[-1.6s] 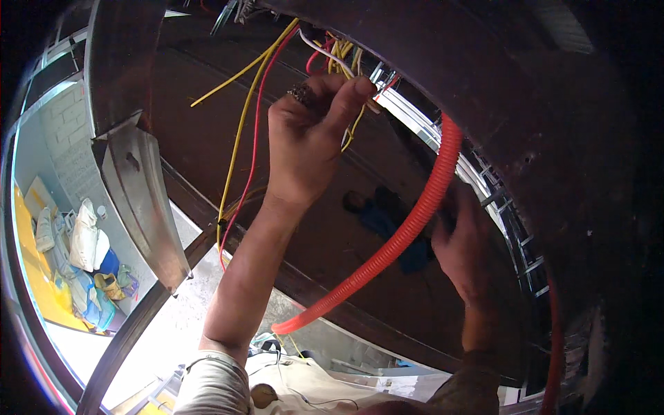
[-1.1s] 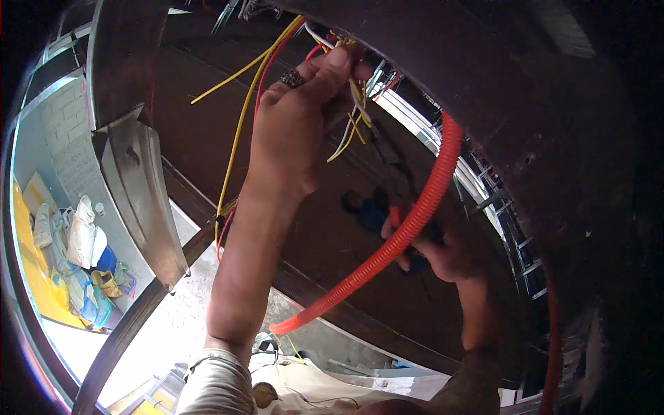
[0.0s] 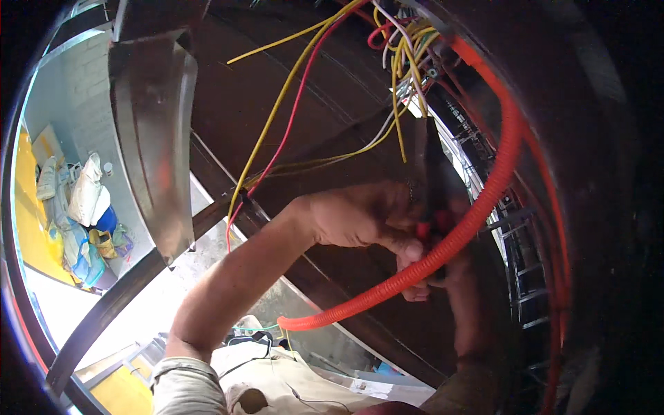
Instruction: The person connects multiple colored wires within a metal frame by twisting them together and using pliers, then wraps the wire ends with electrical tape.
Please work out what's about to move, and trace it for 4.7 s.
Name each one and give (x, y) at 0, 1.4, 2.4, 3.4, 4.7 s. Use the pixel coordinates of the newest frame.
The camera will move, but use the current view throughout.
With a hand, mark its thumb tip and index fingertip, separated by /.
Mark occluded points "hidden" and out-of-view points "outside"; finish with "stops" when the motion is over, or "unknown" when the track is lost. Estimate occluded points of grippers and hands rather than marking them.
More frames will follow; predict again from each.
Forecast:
red and black pliers: (431, 205) (447, 200) (420, 214) (432, 212) (432, 214)
bundle of yellow, white and red wires: (409, 52) (409, 52) (412, 70) (426, 46) (426, 46)
left hand: (430, 250)/(427, 246) (417, 94)/(416, 106) (407, 19)/(417, 34) (388, 65)/(394, 60) (402, 3)/(395, 8)
right hand: (444, 229)/(410, 265) (432, 237)/(464, 203) (421, 275)/(386, 287) (431, 268)/(395, 273) (428, 265)/(391, 278)

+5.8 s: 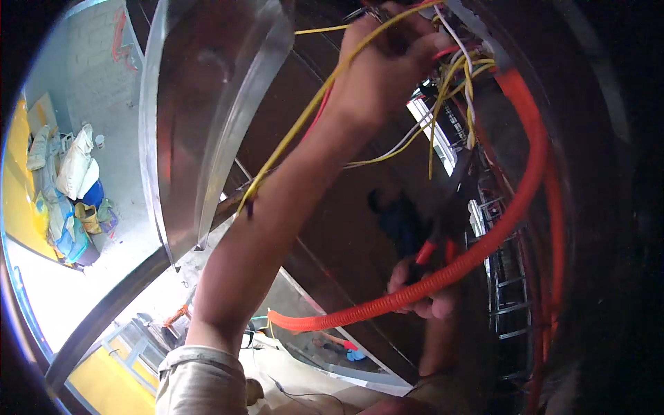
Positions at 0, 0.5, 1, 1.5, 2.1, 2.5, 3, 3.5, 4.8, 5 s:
red and black pliers: (444, 226) (449, 232) (457, 236) (447, 232) (449, 236) (438, 232) (438, 223) (444, 219) (457, 225) (460, 228)
left hand: (446, 43)/(437, 43) (406, 115)/(426, 63) (432, 55)/(432, 44) (439, 43)/(437, 40) (439, 57)/(434, 54) (440, 57)/(433, 28) (455, 55)/(454, 28) (454, 47)/(438, 25) (437, 50)/(438, 32) (429, 51)/(432, 37)
right hand: (433, 279)/(397, 284) (441, 287)/(406, 288) (453, 286)/(411, 287) (447, 281)/(398, 281) (439, 285)/(401, 284) (427, 258)/(419, 240) (427, 252)/(424, 234) (437, 256)/(436, 236) (442, 259)/(428, 236) (443, 261)/(423, 240)

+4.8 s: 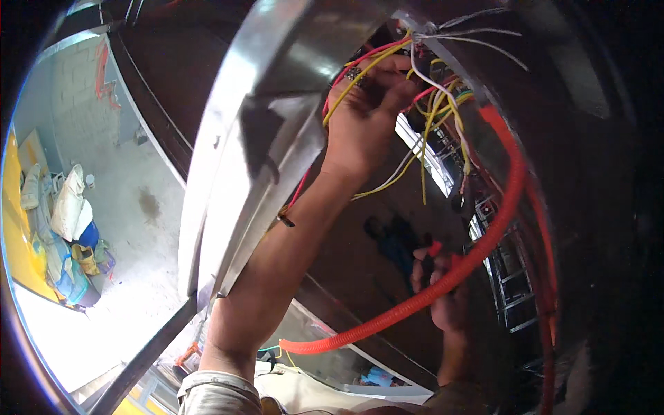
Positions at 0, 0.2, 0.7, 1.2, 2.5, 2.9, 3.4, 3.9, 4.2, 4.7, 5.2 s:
red and black pliers: (448, 239) (451, 240) (447, 239) (428, 231) (457, 234) (458, 234) (460, 234) (456, 232) (444, 221) stops
bundle of yellow, white and red wires: (446, 98) (443, 98) (441, 101) (434, 103) (434, 94) (435, 94) (441, 96) (438, 97) (432, 103) (437, 104) (443, 96)
left hand: (413, 84)/(413, 66) (406, 86)/(408, 71) (405, 87)/(399, 79) (410, 85)/(413, 79) (391, 92)/(390, 85) (417, 132)/(403, 111) (415, 120)/(395, 105) (407, 130)/(397, 113) (395, 90)/(391, 80) (419, 51)/(416, 53) (410, 75)/(415, 58)
right hand: (438, 271)/(423, 252) (439, 273)/(419, 256) (440, 267)/(423, 251) (416, 260)/(416, 241) (447, 272)/(446, 243) (448, 264)/(438, 245) (453, 268)/(440, 247) (451, 256)/(438, 246) (433, 253)/(437, 241) (439, 240)/(449, 222) (444, 241)/(434, 219)

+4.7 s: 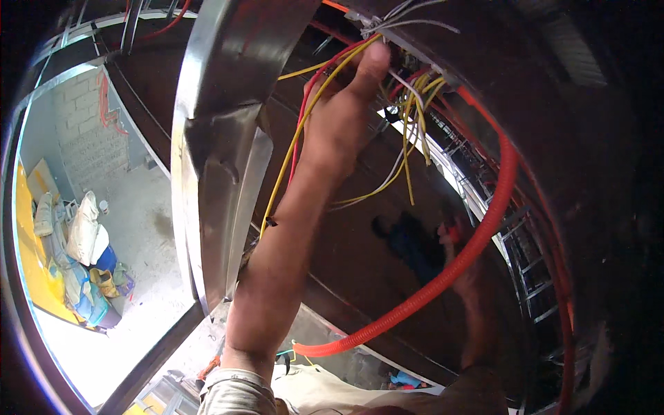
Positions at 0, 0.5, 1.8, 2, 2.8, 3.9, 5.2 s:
red and black pliers: (448, 216) (446, 211) (460, 206) (459, 207) (458, 209) (457, 212) (430, 217)
bundle of yellow, white and red wires: (413, 95) (419, 87) (418, 77) (418, 78) (418, 80) (418, 84) (411, 89)
left hand: (383, 47)/(386, 49) (384, 72)/(387, 54) (363, 64)/(368, 65) (361, 63)/(368, 67) (357, 67)/(357, 69) (379, 96)/(377, 76) (361, 89)/(362, 84)
right hand: (443, 233)/(452, 214) (443, 232)/(433, 212) (458, 238)/(435, 216) (454, 243)/(435, 219) (453, 244)/(438, 222) (455, 247)/(442, 223) (420, 238)/(414, 218)

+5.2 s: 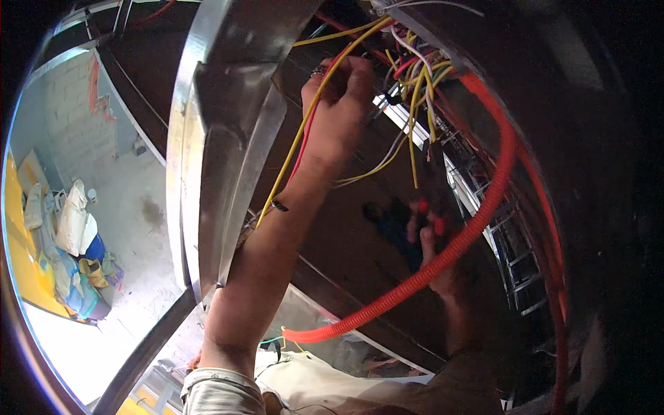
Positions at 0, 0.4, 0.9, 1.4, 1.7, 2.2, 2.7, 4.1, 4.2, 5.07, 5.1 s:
red and black pliers: (431, 202) (424, 206) (414, 205) (425, 213) (423, 210) (426, 217) (435, 222) (423, 222) stops
bundle of yellow, white and red wires: (422, 73) (422, 73) (415, 75) (414, 78) (418, 79) (414, 78) (419, 90) (408, 85) stops
left hand: (367, 70)/(368, 65) (365, 66)/(364, 66) (390, 63)/(389, 99) (394, 65)/(400, 97) (385, 62)/(392, 99) (379, 181)/(386, 157) (409, 133)/(457, 125) (388, 147)/(432, 130) (391, 145)/(431, 130) stops
right hand: (421, 223)/(414, 203) (416, 222)/(420, 206) (408, 236)/(403, 222) (435, 264)/(399, 284) (434, 271)/(387, 264) (421, 261)/(411, 221) (437, 265)/(422, 237) (426, 260)/(414, 241) (422, 262)/(411, 242) (417, 264)/(408, 240) (417, 265)/(408, 240)

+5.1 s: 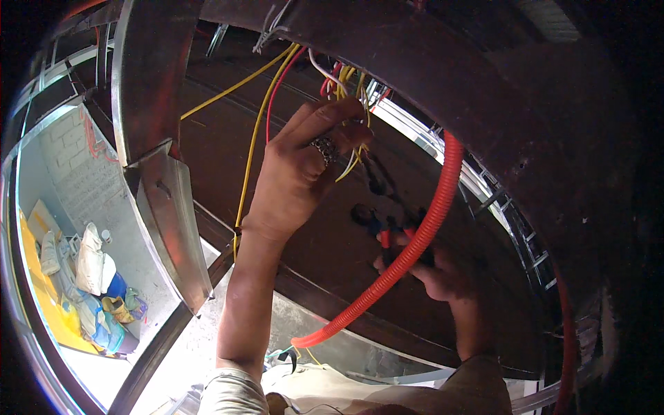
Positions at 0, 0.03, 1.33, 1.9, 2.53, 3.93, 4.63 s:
red and black pliers: (396, 218) (396, 218) (397, 218) (404, 226) (422, 250) (435, 199) (429, 197)
bundle of yellow, white and red wires: (344, 91) (344, 91) (345, 89) (343, 88) (342, 87) (350, 78) (347, 83)
left hand: (341, 151)/(369, 130) (341, 151)/(369, 130) (340, 153)/(369, 131) (338, 155)/(368, 134) (353, 157)/(374, 139) (366, 137)/(378, 129) (355, 142)/(377, 130)
right hand: (400, 259)/(390, 237) (399, 261)/(389, 238) (401, 260)/(387, 240) (428, 263)/(397, 237) (433, 268)/(412, 231) (448, 227)/(451, 189) (441, 229)/(440, 200)

